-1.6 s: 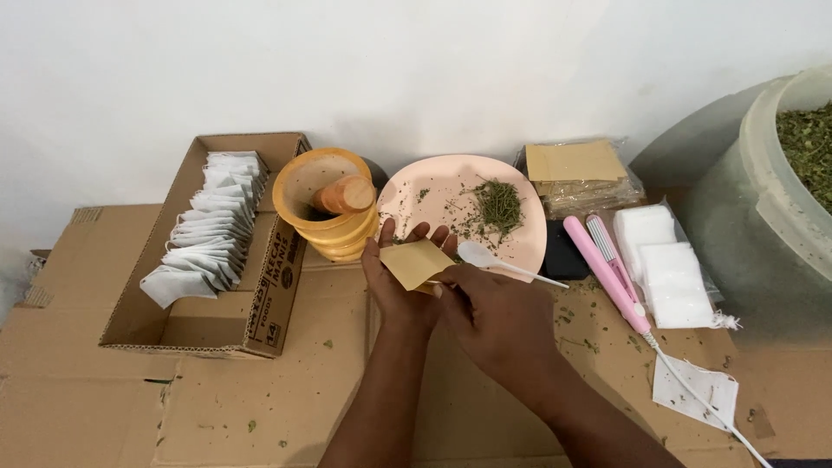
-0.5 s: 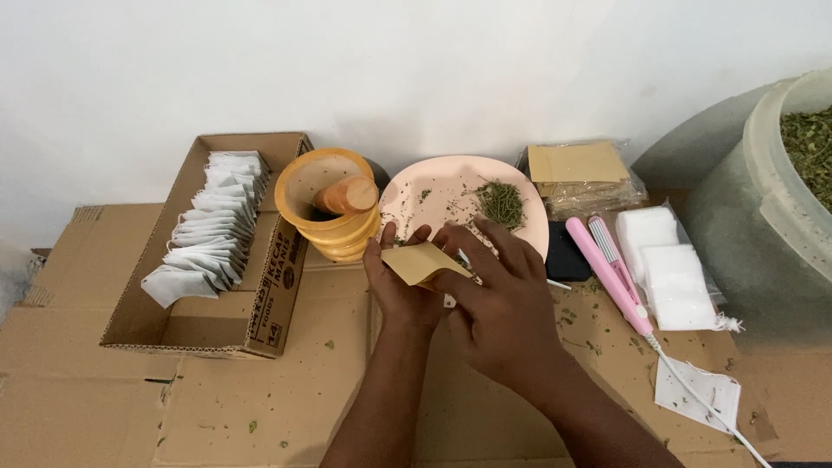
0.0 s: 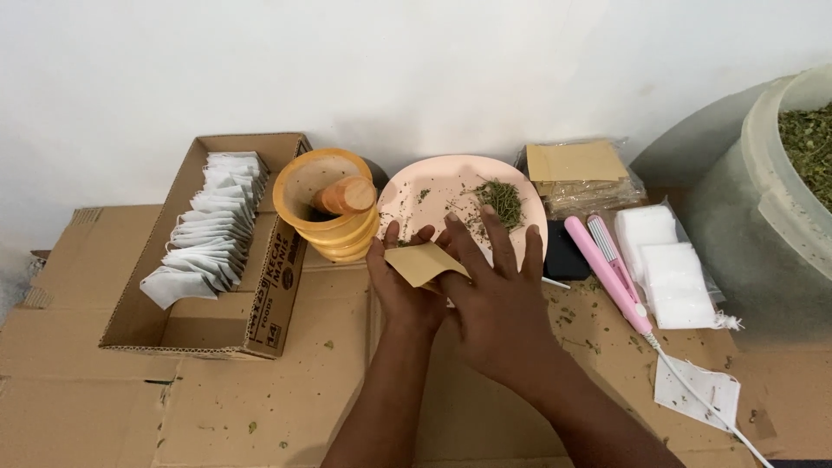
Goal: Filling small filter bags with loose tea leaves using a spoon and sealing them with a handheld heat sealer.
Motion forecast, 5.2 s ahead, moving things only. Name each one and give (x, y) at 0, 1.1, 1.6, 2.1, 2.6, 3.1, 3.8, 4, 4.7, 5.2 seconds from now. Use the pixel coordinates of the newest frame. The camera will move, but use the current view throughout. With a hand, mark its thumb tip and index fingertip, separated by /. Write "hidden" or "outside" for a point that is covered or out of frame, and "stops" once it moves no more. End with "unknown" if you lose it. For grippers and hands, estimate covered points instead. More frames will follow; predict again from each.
brown kraft paper pouch: (422, 264) (419, 269) (419, 268) (413, 263) (452, 246) (435, 291) (449, 325) (450, 329) (443, 327) (440, 321)
left hand: (371, 239)/(395, 226) (373, 238)/(394, 228) (377, 239)/(396, 231) (368, 240)/(387, 229) (410, 247)/(418, 222) (415, 314)/(404, 291) (453, 299)/(450, 292) (446, 290)/(448, 284) (432, 280)/(438, 288) (420, 275)/(430, 285)
right hand: (455, 304)/(446, 285) (448, 308)/(432, 268) (456, 313)/(442, 308) (459, 301)/(431, 282) (496, 247)/(482, 245) (470, 271)/(466, 277) (468, 279)/(461, 272) (461, 285)/(456, 276) stops

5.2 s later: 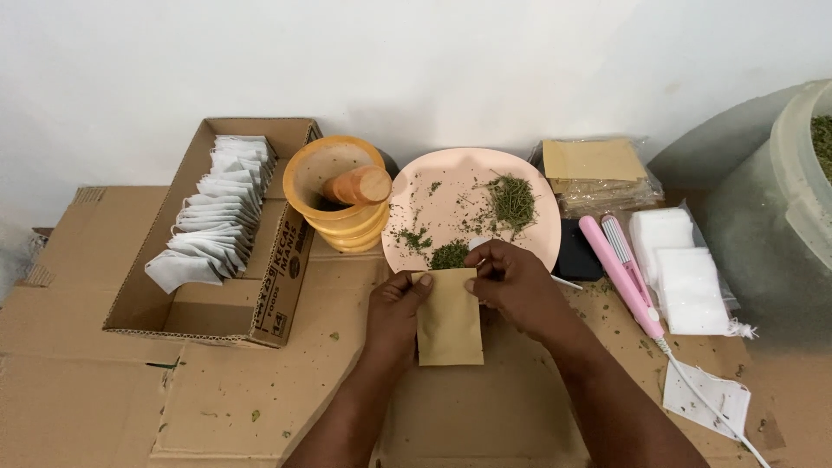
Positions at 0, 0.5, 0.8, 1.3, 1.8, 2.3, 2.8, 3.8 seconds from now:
pink handheld heat sealer: (623, 274) (623, 274) (623, 274) (623, 274) (623, 274) (623, 274) (621, 272) (527, 297)
left hand: (432, 269)/(442, 280) (437, 274)/(443, 289) (438, 273)/(447, 281) (434, 277)/(443, 280) (441, 278)/(450, 283) (432, 280)/(441, 287) (440, 284)/(435, 307) (445, 289)/(453, 297)
right hand: (471, 285)/(468, 265) (468, 281)/(466, 261) (478, 276)/(480, 255) (472, 275)/(476, 257) (471, 276)/(473, 256) (472, 278)/(475, 253) (603, 272)/(620, 252) (522, 312)/(526, 280)

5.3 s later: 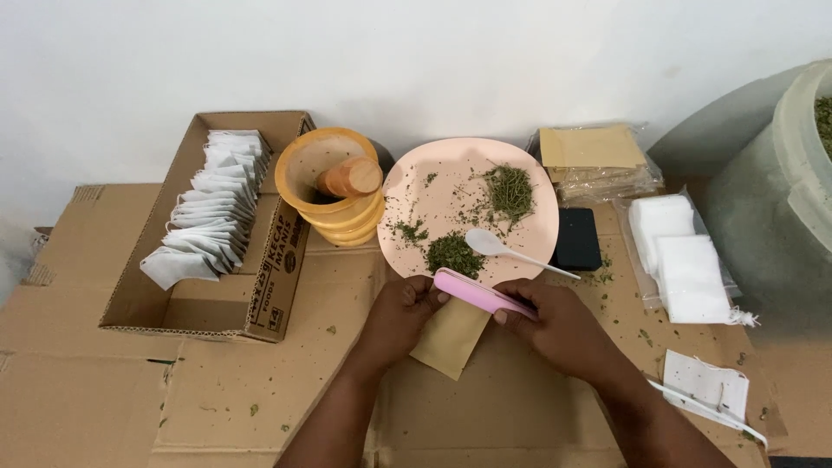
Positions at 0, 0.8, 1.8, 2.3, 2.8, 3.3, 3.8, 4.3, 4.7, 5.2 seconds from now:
brown kraft paper pouch: (452, 328) (454, 328) (463, 315) (470, 310) stops
pink handheld heat sealer: (507, 303) (507, 303) (511, 293) (520, 286) stops
left hand: (447, 288)/(449, 296) (448, 286)/(450, 293) (448, 297)/(446, 295) (466, 314)/(462, 301) stops
right hand: (497, 309)/(492, 290) (495, 309)/(491, 292) (506, 296)/(499, 278) (514, 294)/(507, 277) (520, 291)/(511, 277) (515, 290)/(508, 276) (519, 291)/(512, 277) (523, 288)/(512, 273) (518, 290)/(510, 274) (512, 294)/(506, 277)

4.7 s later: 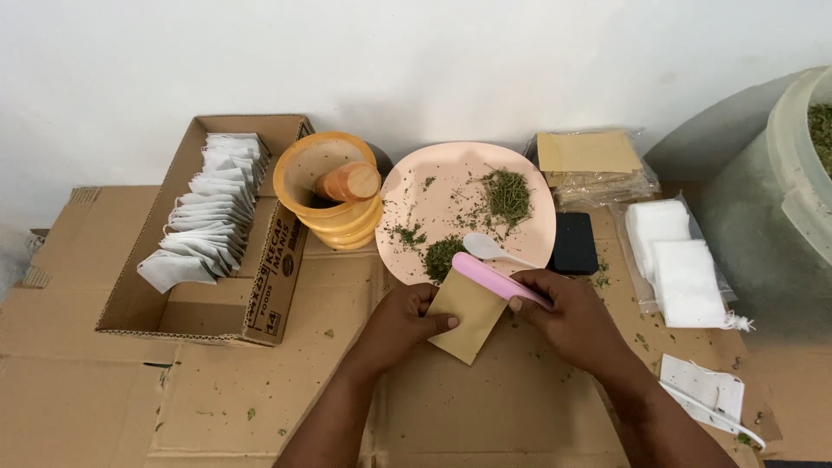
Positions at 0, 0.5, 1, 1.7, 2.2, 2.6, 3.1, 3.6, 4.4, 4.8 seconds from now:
brown kraft paper pouch: (467, 312) (466, 312) (466, 312) (466, 312) (466, 310) (468, 308) (467, 307) (465, 305) (418, 293) (254, 304)
pink handheld heat sealer: (517, 290) (516, 290) (516, 290) (517, 291) (524, 279) (615, 241) (611, 253) (608, 246) stops
left hand: (465, 318)/(461, 306) (463, 319)/(459, 307) (466, 319)/(462, 308) (467, 319)/(462, 308) (464, 318)/(459, 306) (459, 318)/(463, 307) (457, 317)/(461, 304) (465, 315)/(460, 303) (406, 309)/(410, 290) (242, 330)/(250, 302)
right hand: (515, 295)/(508, 278) (510, 298)/(504, 282) (513, 293)/(507, 278) (513, 297)/(506, 282) (520, 298)/(518, 270) (605, 254)/(625, 229) (604, 262)/(619, 245) (536, 303)/(534, 294) (520, 314)/(514, 305) (513, 302)/(516, 290)

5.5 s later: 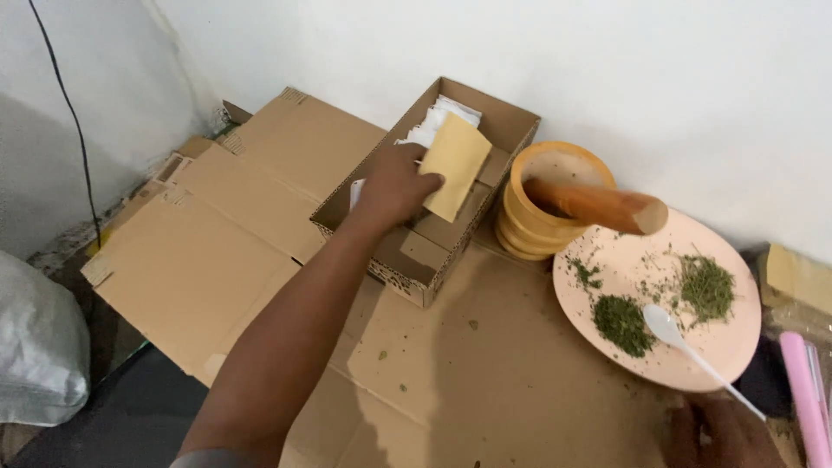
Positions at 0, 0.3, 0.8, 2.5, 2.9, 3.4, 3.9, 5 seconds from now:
brown kraft paper pouch: (454, 165) (478, 148) (494, 148) (521, 131) (519, 131) (518, 134) (519, 135) (510, 150)
left hand: (440, 181)/(433, 170) (455, 168)/(456, 162) (480, 141)/(484, 153) (510, 143)/(517, 140) (513, 141)/(515, 144) (509, 148)/(515, 154) (511, 148)/(513, 146) (420, 156)/(421, 134)
right hand: (682, 404)/(679, 398) (636, 364)/(639, 358) (633, 364)/(643, 358) (667, 361)/(676, 355) (653, 362)/(661, 357) (630, 356)/(638, 356) (628, 357)/(633, 355) (627, 357)/(631, 347)

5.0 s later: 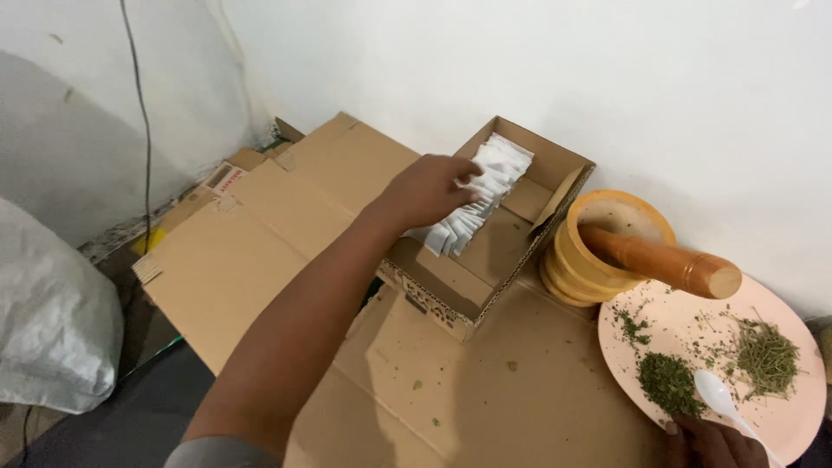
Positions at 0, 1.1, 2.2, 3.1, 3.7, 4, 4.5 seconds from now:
filled white tea bag: (419, 234) hidden (441, 235) (458, 239) (572, 311) (655, 367) (685, 379)
left hand: (477, 196)/(479, 173) (428, 229)/(438, 230) (431, 220)/(436, 222) (453, 240)/(474, 232) (591, 338)/(586, 331) (668, 399)/(669, 388) (700, 407)/(694, 377)
right hand: (677, 425)/(682, 415) (676, 434)/(678, 418) (675, 431)/(682, 416) (686, 441)/(688, 428) (689, 443)/(692, 432) (724, 446)/(722, 420) (757, 431)/(747, 418)

